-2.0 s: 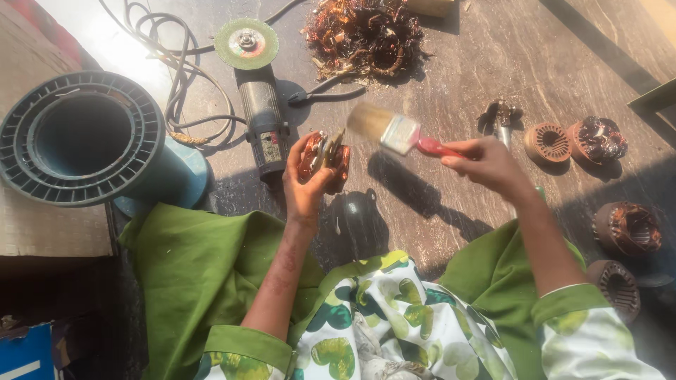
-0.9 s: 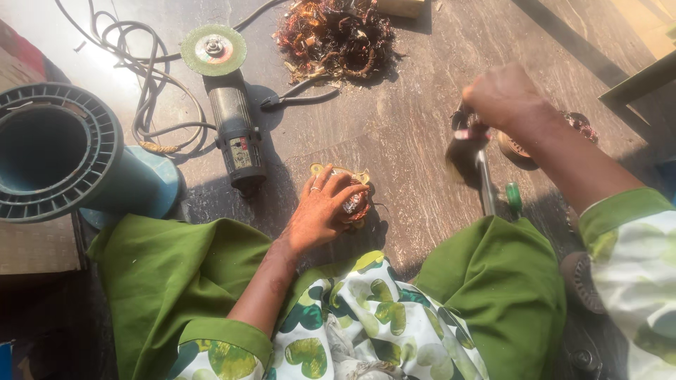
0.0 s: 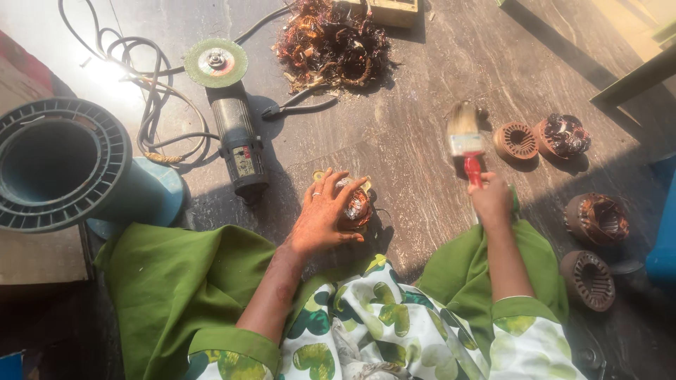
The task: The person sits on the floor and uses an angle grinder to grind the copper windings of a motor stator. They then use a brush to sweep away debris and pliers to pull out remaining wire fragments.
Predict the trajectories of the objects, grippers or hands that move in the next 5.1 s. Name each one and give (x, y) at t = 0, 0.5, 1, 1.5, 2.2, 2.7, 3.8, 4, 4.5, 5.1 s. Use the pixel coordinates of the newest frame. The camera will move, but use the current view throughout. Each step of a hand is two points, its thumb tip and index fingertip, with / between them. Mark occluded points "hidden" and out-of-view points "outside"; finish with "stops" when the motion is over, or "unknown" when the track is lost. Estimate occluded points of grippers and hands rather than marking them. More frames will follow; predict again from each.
paintbrush with red handle: (468, 146) (453, 168) stops
metal pliers: (296, 106) (296, 106) (296, 106) (318, 116) (352, 111) (438, 171) (381, 217) (373, 223) (355, 240) (334, 243)
left hand: (360, 243)/(363, 180) (341, 198)/(323, 174) (341, 193)/(331, 176) (343, 195)/(330, 179) (344, 195)/(329, 178) (361, 234)/(367, 192) (297, 166)/(311, 162) (298, 165)/(311, 156) (285, 166)/(300, 159) (296, 166)/(304, 157)
right hand: (464, 178)/(482, 160) (368, 166)/(358, 137) (293, 99)/(274, 81) (303, 108)/(297, 101) (343, 118)/(324, 96) (449, 163)/(450, 155) (367, 226)/(372, 217) (362, 233)/(360, 217) (363, 261)/(352, 238) (347, 260)/(332, 240)

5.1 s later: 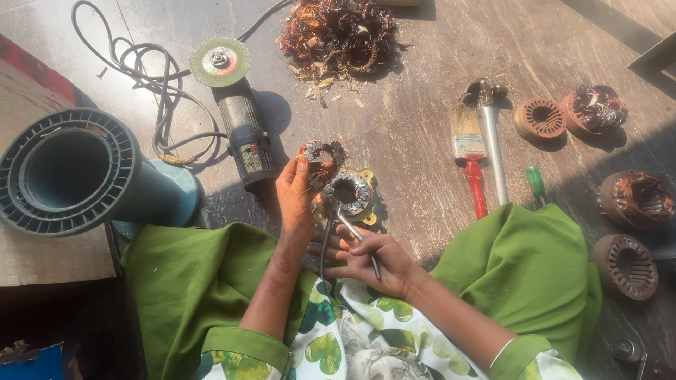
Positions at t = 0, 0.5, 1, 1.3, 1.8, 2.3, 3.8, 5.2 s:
motor stator with copper windings and brass-colored flange: (348, 193) (346, 193) (345, 193) (346, 193) (343, 194) (354, 193) (354, 204) (363, 196)
metal pliers: (343, 234) (343, 231) (341, 231) (339, 226) (347, 222) (351, 215) (366, 226) (389, 212)
left hand: (302, 159)/(311, 149) (299, 156)/(311, 150) (299, 155)/(313, 147) (301, 154)/(314, 147) (302, 155)/(317, 148) (334, 184)/(314, 166) (341, 179)/(329, 170) (359, 181)/(349, 171)
right hand: (355, 251)/(340, 232) (359, 248)/(348, 233) (359, 251)/(351, 237) (356, 240)/(348, 228) (346, 217)/(341, 217) (368, 206)/(363, 228) (375, 217)/(370, 238) (380, 217)/(393, 201)

